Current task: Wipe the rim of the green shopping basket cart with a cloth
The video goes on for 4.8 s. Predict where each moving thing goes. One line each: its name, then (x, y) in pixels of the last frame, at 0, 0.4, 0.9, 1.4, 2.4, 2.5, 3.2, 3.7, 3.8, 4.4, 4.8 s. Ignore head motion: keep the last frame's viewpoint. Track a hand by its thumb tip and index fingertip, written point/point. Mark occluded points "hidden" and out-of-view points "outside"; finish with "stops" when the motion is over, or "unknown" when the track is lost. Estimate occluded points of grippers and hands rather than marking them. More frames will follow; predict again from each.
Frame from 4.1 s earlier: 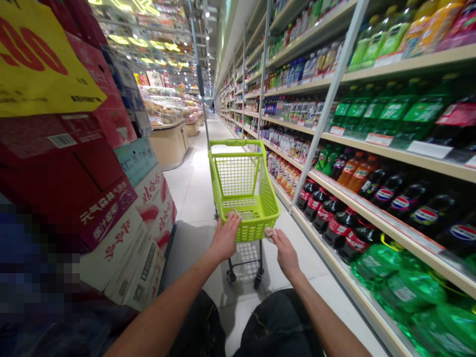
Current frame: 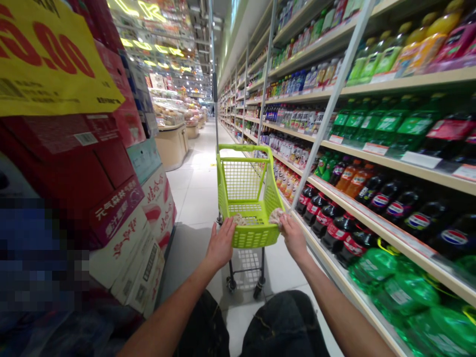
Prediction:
small whitish cloth: (277, 216) (258, 221) (273, 222) (281, 217) (256, 234) (261, 232) (261, 232) (250, 228) (253, 231) (258, 213) (238, 202)
left hand: (226, 243)/(235, 225) (226, 244)/(234, 225) (227, 244)/(234, 224) (227, 245)/(234, 224) (253, 238)/(255, 221) (259, 235)/(262, 225) (265, 240)/(266, 225) (251, 238)/(255, 234) (256, 239)/(259, 236) (262, 227)/(269, 220) (241, 212)/(249, 205)
right hand: (284, 228)/(277, 218) (266, 233)/(259, 224) (280, 228)/(275, 217) (280, 227)/(275, 220) (260, 229)/(264, 212) (266, 227)/(268, 213) (268, 228)/(270, 213) (276, 232)/(273, 222) (278, 231)/(275, 222) (286, 235)/(280, 228) (286, 244)/(280, 239)

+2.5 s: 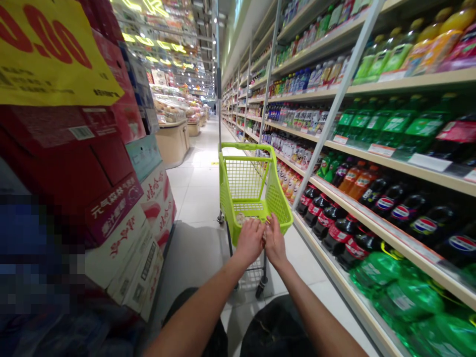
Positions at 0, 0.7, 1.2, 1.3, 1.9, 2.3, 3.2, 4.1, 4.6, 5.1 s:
green shopping basket cart: (252, 200) (255, 201) (259, 202) (258, 203) (257, 204) (252, 207) (248, 212) (243, 213) (240, 211) (238, 211)
small whitish cloth: (263, 234) (263, 234) (252, 229) (254, 233) (260, 215) (240, 202) (226, 205) (231, 205) (230, 205) (222, 202)
left hand: (261, 237)/(264, 226) (267, 243)/(268, 227) (252, 240)/(257, 235) (258, 241)/(260, 238) (264, 229)/(272, 222) (242, 212)/(251, 206) (225, 207)/(235, 203) (223, 211)/(234, 202) (223, 211)/(233, 203) (219, 208)/(226, 199)
right hand: (268, 229)/(271, 215) (271, 230)/(273, 215) (279, 235)/(276, 225) (281, 234)/(278, 224) (288, 238)/(283, 230) (289, 247)/(282, 242) (293, 236)/(288, 231) (287, 234)/(283, 228) stops

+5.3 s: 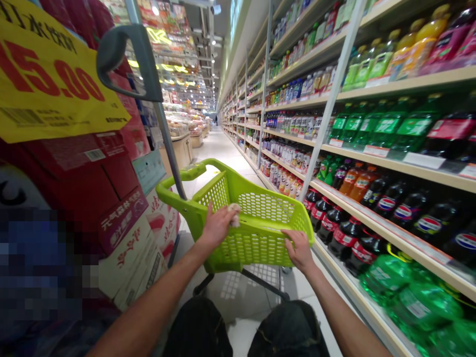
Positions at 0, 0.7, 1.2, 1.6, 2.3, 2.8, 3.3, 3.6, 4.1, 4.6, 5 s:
green shopping basket cart: (237, 218) (236, 217) (232, 218) (234, 217) (238, 217) (246, 219) (249, 221) (247, 222) (249, 222) (253, 221) (246, 218)
small whitish cloth: (234, 213) (240, 223) (274, 230) (268, 226) (305, 230) (279, 221) (212, 182) (188, 189) (192, 195) (212, 252) (214, 245)
left hand: (230, 218)/(237, 211) (241, 232)/(245, 213) (220, 222)/(223, 208) (232, 226)/(234, 212) (243, 232)/(244, 214) (238, 232)/(242, 212) (196, 217)/(203, 202) (191, 218)/(200, 201) (190, 220)/(199, 202) (187, 222)/(196, 202) (219, 252)/(224, 244)
right hand: (286, 239)/(281, 232) (233, 231)/(240, 210) (278, 237)/(270, 225) (277, 240)/(267, 225) (306, 237)/(309, 225) (287, 233)/(282, 219) (214, 187)/(207, 169) (196, 185)/(180, 177) (205, 189)/(190, 183) (218, 253)/(213, 250) (216, 260)/(215, 239)

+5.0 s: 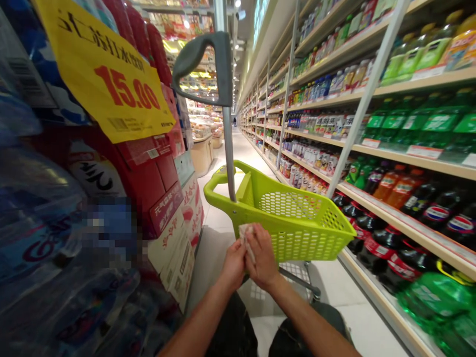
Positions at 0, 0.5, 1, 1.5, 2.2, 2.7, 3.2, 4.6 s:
small whitish cloth: (246, 236) (233, 204) (243, 214) (259, 221) (280, 224) (298, 224) (317, 231) (314, 242)
left hand: (252, 242)/(254, 236) (223, 227)/(223, 222) (232, 234)/(232, 217) (241, 240)/(244, 220) (263, 247)/(269, 226) (281, 249)/(289, 230) (295, 254)/(303, 236) (292, 252)/(301, 234)
right hand: (247, 250)/(247, 230) (238, 221)/(230, 217) (248, 233)/(240, 229) (260, 238)/(251, 233) (284, 242)/(275, 235) (305, 245)/(296, 237) (325, 251)/(314, 241) (320, 255)/(308, 247)

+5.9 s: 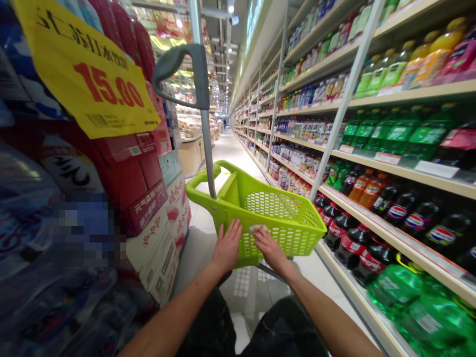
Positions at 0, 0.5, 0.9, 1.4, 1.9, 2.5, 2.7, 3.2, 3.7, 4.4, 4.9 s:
green shopping basket cart: (254, 213) (254, 213) (254, 213) (254, 213) (253, 215) (253, 211) (253, 211) (253, 206) (250, 199) (250, 199) (246, 199)
small whitish cloth: (257, 229) (242, 239) (229, 225) (221, 243) (261, 214) (295, 220) (267, 216) (297, 220) (269, 228) (277, 210) (313, 220)
left hand: (235, 244)/(241, 225) (220, 244)/(226, 224) (208, 242)/(213, 221) (196, 238)/(199, 216) (214, 221)/(217, 201) (227, 221)/(229, 201) (228, 221)/(231, 202) (231, 221)/(234, 202) (257, 232)/(258, 211) (241, 222)/(248, 210) (213, 199)/(207, 188)
right hand: (258, 242)/(252, 242) (243, 246)/(238, 248) (229, 237)/(226, 238) (218, 247)/(216, 248) (265, 221)/(254, 210) (296, 231)/(285, 218) (276, 229)/(264, 217) (299, 236)/(291, 218) (276, 226)/(269, 221) (278, 218)/(276, 204) (311, 226)/(306, 215)

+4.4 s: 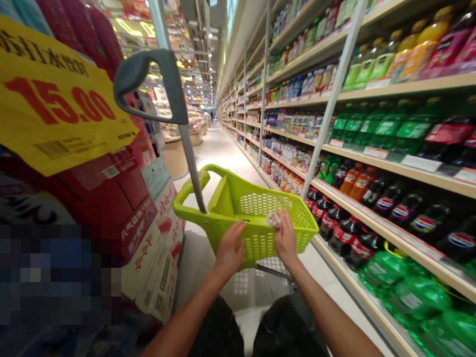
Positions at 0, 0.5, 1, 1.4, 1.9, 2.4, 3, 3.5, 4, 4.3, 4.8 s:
small whitish cloth: (274, 219) (309, 222) (307, 227) (249, 217) (234, 186) (215, 206) (234, 237) (230, 238) (226, 262) (212, 223) (221, 217)
left hand: (239, 238)/(245, 224) (208, 215)/(200, 203) (212, 214)/(203, 203) (217, 216)/(212, 204) (214, 219)/(218, 205) (197, 233)/(212, 222) (227, 245)/(228, 235) (234, 245)/(232, 239) (234, 257)/(232, 259) (210, 242)/(215, 231) (210, 244)/(213, 237)
right hand: (276, 227)/(273, 212) (307, 228)/(302, 218) (305, 235)/(297, 222) (247, 225)/(247, 211) (231, 189)/(229, 174) (213, 209)/(208, 208) (240, 240)/(233, 233) (235, 242)/(237, 229) (230, 273)/(221, 254) (220, 232)/(208, 227) (225, 231)/(217, 223)

